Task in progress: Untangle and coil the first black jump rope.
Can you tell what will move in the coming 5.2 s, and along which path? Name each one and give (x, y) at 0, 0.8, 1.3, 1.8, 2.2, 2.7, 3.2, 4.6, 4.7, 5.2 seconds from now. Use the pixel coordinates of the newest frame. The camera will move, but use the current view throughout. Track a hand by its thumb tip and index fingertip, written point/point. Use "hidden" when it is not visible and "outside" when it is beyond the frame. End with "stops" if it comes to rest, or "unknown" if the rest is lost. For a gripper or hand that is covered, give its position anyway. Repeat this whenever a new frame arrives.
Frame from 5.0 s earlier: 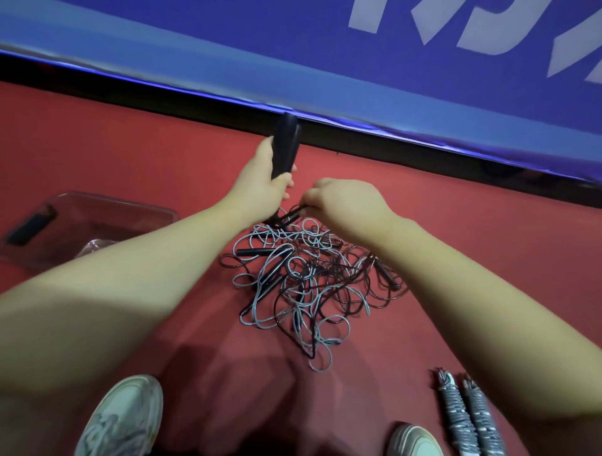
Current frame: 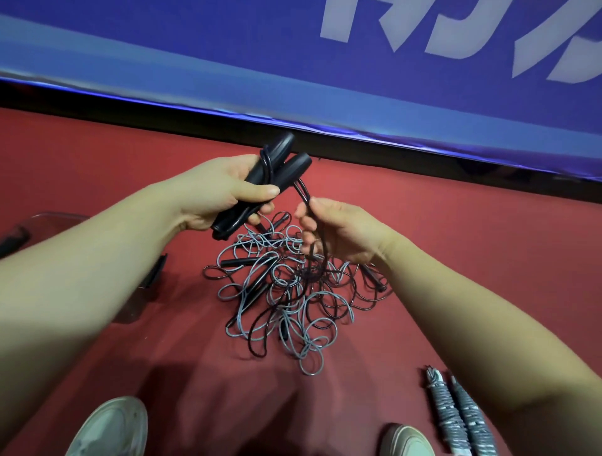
black jump rope: (266, 182) (256, 230) (272, 257) (251, 169) (249, 145) (242, 163) (259, 188) (235, 184) (228, 172) (273, 178)
left hand: (272, 196)/(276, 185) (255, 245)/(253, 240) unknown
right hand: (304, 202)/(293, 216) (290, 211)/(288, 201) (303, 224)/(300, 222) (291, 198)/(274, 204) (287, 174)/(281, 180) (299, 202)/(302, 187) (285, 179)/(308, 187) (331, 221)/(340, 227) (328, 231)/(349, 250) (326, 187)/(313, 192)

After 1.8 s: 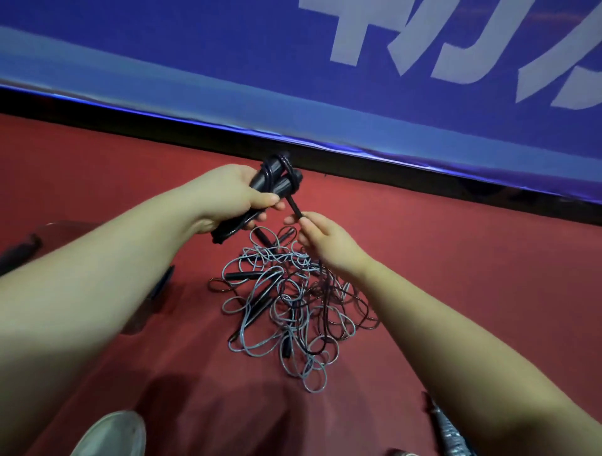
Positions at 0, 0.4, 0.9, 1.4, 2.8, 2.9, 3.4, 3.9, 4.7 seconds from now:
black jump rope: (263, 188) (263, 165) (254, 181) (270, 206) (248, 202) (243, 191) (285, 198) (274, 197) (293, 277)
left hand: (277, 199)/(282, 194) (277, 166)/(285, 157) (257, 197)/(254, 187) (262, 218)/(255, 205) (258, 193)/(266, 192) (255, 178)/(258, 174) (294, 212)/(302, 199) (285, 195)/(286, 192) (286, 290)/(288, 284)
right hand: (300, 216)/(284, 222) (298, 194)/(292, 200) (309, 220)/(312, 206) (297, 199)/(319, 207) (342, 243)/(349, 247) (338, 252)/(358, 272) (335, 207)/(322, 211) (296, 217)/(286, 231) (308, 254)/(308, 242)

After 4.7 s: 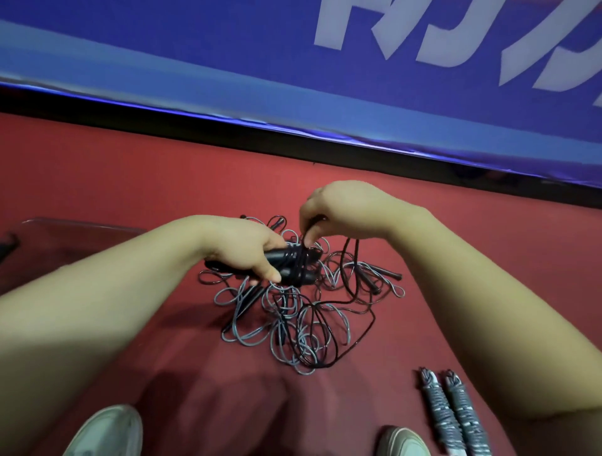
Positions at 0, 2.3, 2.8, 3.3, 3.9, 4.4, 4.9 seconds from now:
black jump rope: (282, 263) (291, 195) (264, 184) (254, 165) (226, 162) (263, 206) (298, 264)
left hand: (276, 277)/(277, 271) (301, 203)/(296, 189) (271, 192)/(272, 182) (262, 170)/(262, 158) (234, 174)/(220, 147) (265, 221)/(255, 215) (292, 277)/(292, 263)
right hand: (296, 239)/(296, 228) (310, 197)/(308, 195) (294, 201)/(286, 208) (292, 197)/(283, 211) (292, 208)/(293, 222) (282, 198)/(283, 190) (310, 239)/(312, 240)

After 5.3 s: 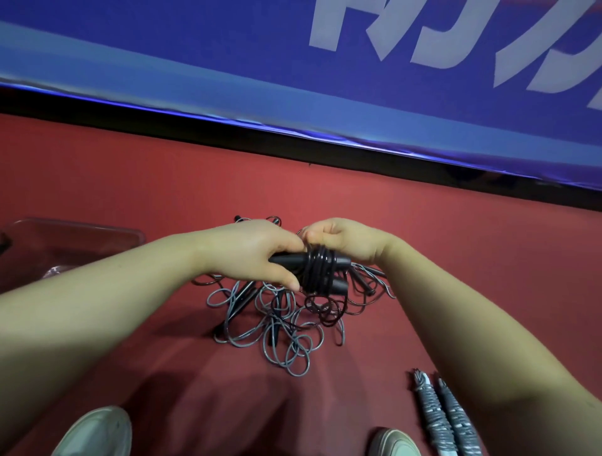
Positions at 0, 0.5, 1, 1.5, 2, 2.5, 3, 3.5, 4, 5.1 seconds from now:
black jump rope: (305, 267) (277, 176) (255, 170) (237, 156) (250, 153) (267, 147) (223, 134) (246, 158) (249, 170) (280, 261)
left hand: (299, 286)/(289, 274) (284, 189)/(292, 163) (260, 178)/(261, 148) (242, 161)/(245, 140) (251, 156)/(254, 131) (271, 154)/(278, 128) (226, 148)/(223, 111) (248, 173)/(240, 127) (252, 186)/(235, 162) (274, 270)/(262, 252)
right hand: (297, 244)/(305, 257) (287, 195)/(289, 180) (285, 189)/(276, 197) (296, 218)/(283, 225) (337, 240)/(332, 238) (270, 179)/(263, 168) (262, 192)/(255, 196) (288, 163)/(278, 182) (256, 183)/(259, 184) (281, 245)/(286, 236)

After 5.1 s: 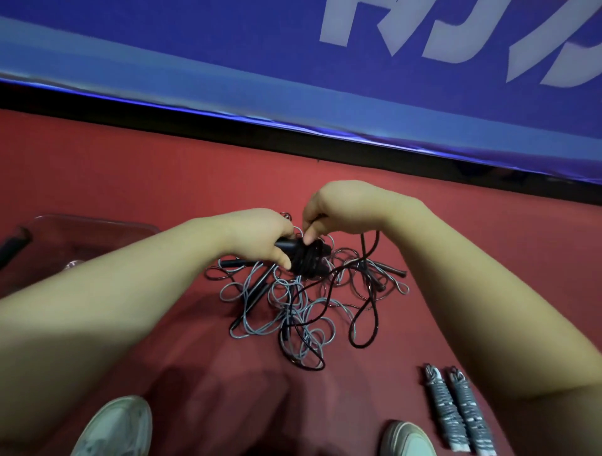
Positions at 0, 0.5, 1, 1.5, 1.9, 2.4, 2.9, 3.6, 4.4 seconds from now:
black jump rope: (297, 256) (300, 263) (295, 280) (319, 253) (273, 146) (240, 124) (371, 100) (306, 99) (310, 103)
left hand: (291, 264)/(279, 246) (291, 275)/(289, 264) (283, 288)/(284, 276) (310, 268)/(313, 241) (278, 160)/(281, 149) (244, 123)/(247, 125) (375, 111)/(372, 105) (319, 105)/(299, 96) (317, 118)/(297, 103)
right hand: (299, 240)/(303, 232) (327, 233)/(308, 227) (310, 230)/(315, 229) (320, 222)/(332, 245) (315, 224)/(306, 233) (348, 201)/(341, 195) (384, 179)/(376, 173) (379, 229)/(363, 224) (327, 155)/(303, 173)

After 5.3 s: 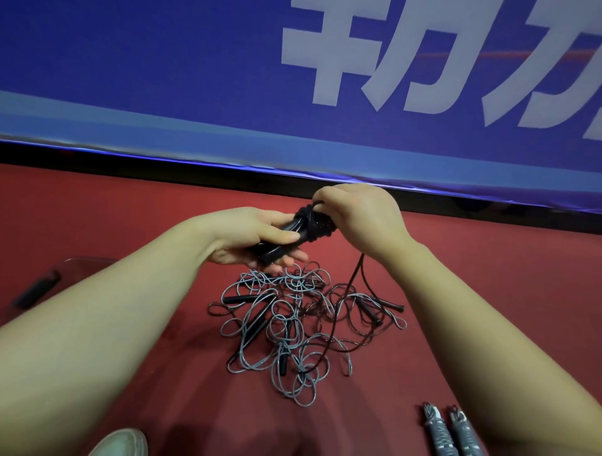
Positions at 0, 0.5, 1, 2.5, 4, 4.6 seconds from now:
black jump rope: (299, 229) (310, 264) (341, 247) (318, 259) (286, 169) (287, 198)
left hand: (297, 241)/(307, 226) (298, 274)/(294, 265) (324, 262)/(331, 256) (303, 259)/(305, 247) (270, 182)/(273, 173) (275, 206)/(266, 196)
right hand: (317, 204)/(316, 202) (312, 242)/(302, 237) (345, 252)/(345, 251) (315, 228)/(315, 221) (311, 232)/(304, 245) (310, 206)/(314, 201)

